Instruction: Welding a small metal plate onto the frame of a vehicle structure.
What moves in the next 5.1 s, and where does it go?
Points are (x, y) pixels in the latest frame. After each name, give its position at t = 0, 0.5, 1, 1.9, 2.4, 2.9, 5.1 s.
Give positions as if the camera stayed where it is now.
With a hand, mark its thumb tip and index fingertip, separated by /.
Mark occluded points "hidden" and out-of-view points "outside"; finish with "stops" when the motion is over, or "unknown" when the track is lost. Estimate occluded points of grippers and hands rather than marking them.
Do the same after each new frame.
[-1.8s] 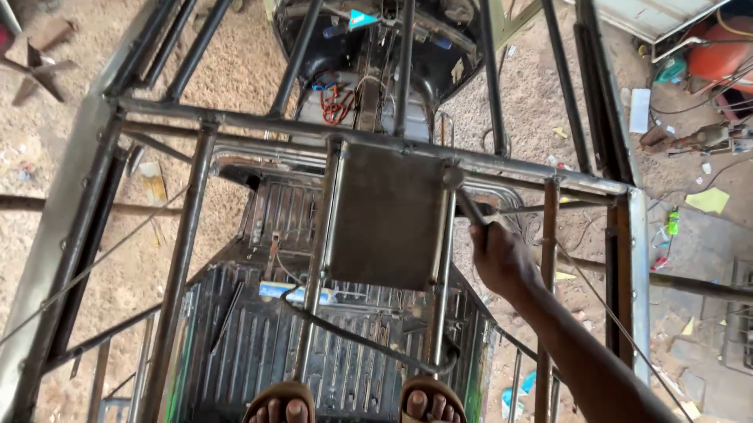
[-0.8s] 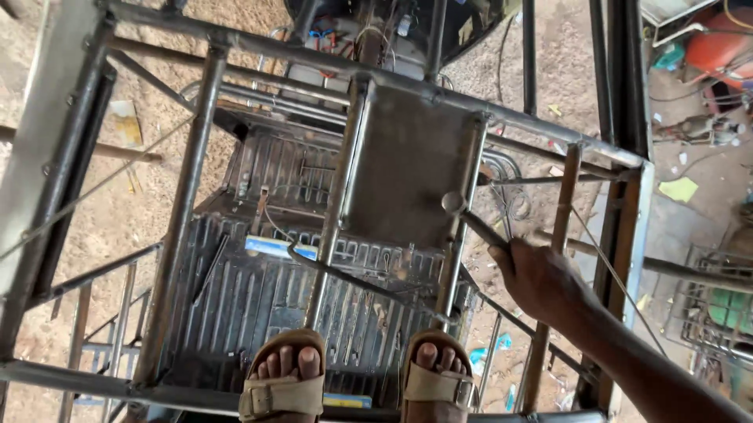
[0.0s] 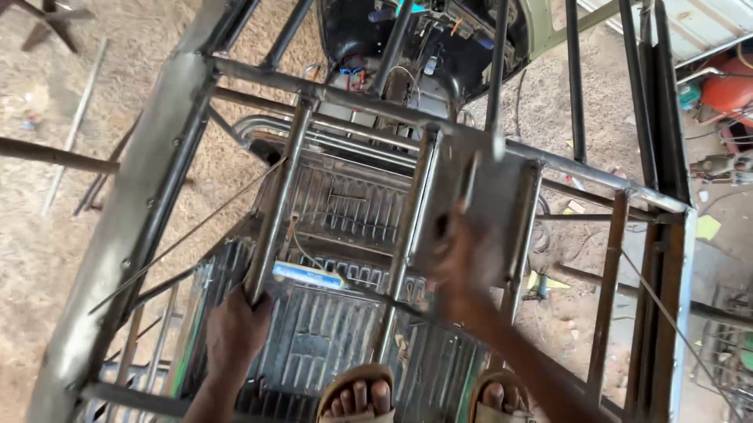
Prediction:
metal-handled hammer: (464, 206) (420, 243) (427, 236) (426, 217) (410, 256) (397, 298) (457, 222)
left hand: (265, 293)/(245, 294) (265, 298)/(251, 310) (265, 297)/(253, 310) (261, 306)/(248, 317) (259, 302)/(248, 311) (255, 299)/(245, 309) (255, 410)/(263, 394)
right hand: (452, 203)/(439, 223) (422, 234)/(404, 253) (430, 218)/(411, 236) (443, 196)/(436, 218) (425, 240)/(410, 260) (410, 280)/(395, 298) outside

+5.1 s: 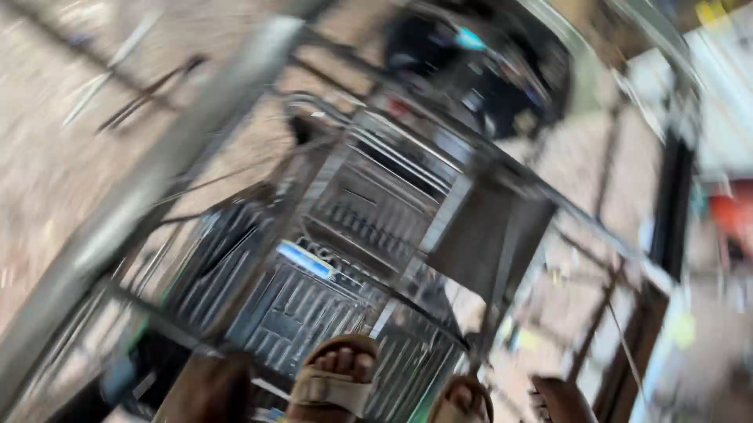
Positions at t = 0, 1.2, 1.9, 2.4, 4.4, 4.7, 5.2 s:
electrode holder with cable: hidden (496, 218) (470, 250) (435, 264) (581, 265) (538, 268) (547, 259)
thin welding rod: (200, 187) hidden (347, 256) (278, 251) (468, 169) (431, 182) (441, 183)
left hand: (241, 376)/(247, 360) (138, 235)/(143, 239) (338, 269)/(332, 273) (296, 256)/(288, 253) (314, 311)/(287, 283) (299, 291)/(278, 265) (300, 287)/(274, 274)
right hand: (530, 367)/(528, 385) (489, 229)/(479, 220) (449, 266)/(471, 262) (414, 288)/(441, 271) (529, 285)/(534, 267) (510, 276)/(528, 254) (539, 259)/(535, 252)

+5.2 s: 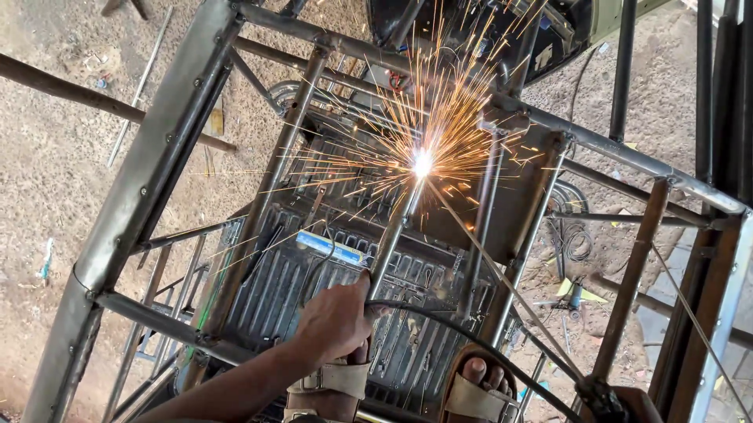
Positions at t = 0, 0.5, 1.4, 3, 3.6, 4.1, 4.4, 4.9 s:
electrode holder with cable: (602, 401) (610, 404) (614, 406) (601, 368) (603, 352) (608, 353) stops
thin welding rod: (505, 277) (504, 277) (511, 283) (512, 245) (512, 232) (520, 228) (517, 233) (519, 222)
right hand: (593, 397)/(589, 387) (620, 395)/(610, 390) (624, 394)/(606, 384) (554, 372)/(581, 359) (553, 366)/(583, 327) (552, 359)/(592, 339) stops

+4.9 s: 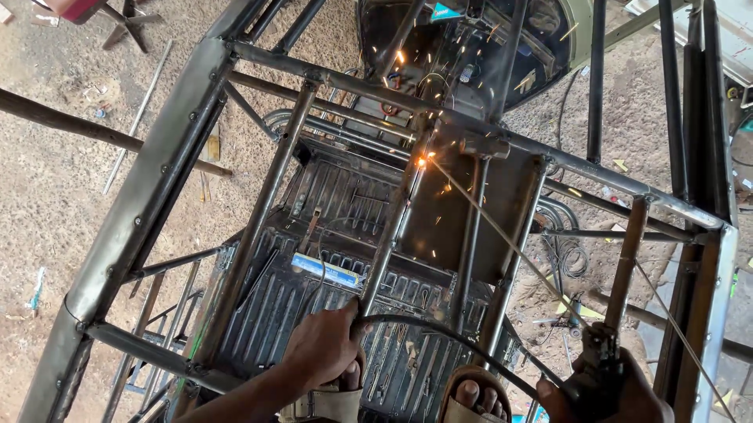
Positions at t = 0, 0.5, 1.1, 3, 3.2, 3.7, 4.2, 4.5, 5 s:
electrode holder with cable: (600, 368) (590, 367) (593, 366) outside outside outside outside outside outside
thin welding rod: (507, 241) (504, 247) (504, 247) (605, 344) (572, 322) (590, 307) (589, 310) (590, 311) (604, 316)
left hand: (370, 326)/(360, 320) (374, 326)/(354, 330) (368, 327)/(358, 321) outside outside outside outside outside outside
right hand: (547, 379)/(583, 354) (540, 384)/(574, 367) (540, 382)/(573, 366) outside outside (675, 398)/(636, 404) outside outside/(647, 390) outside

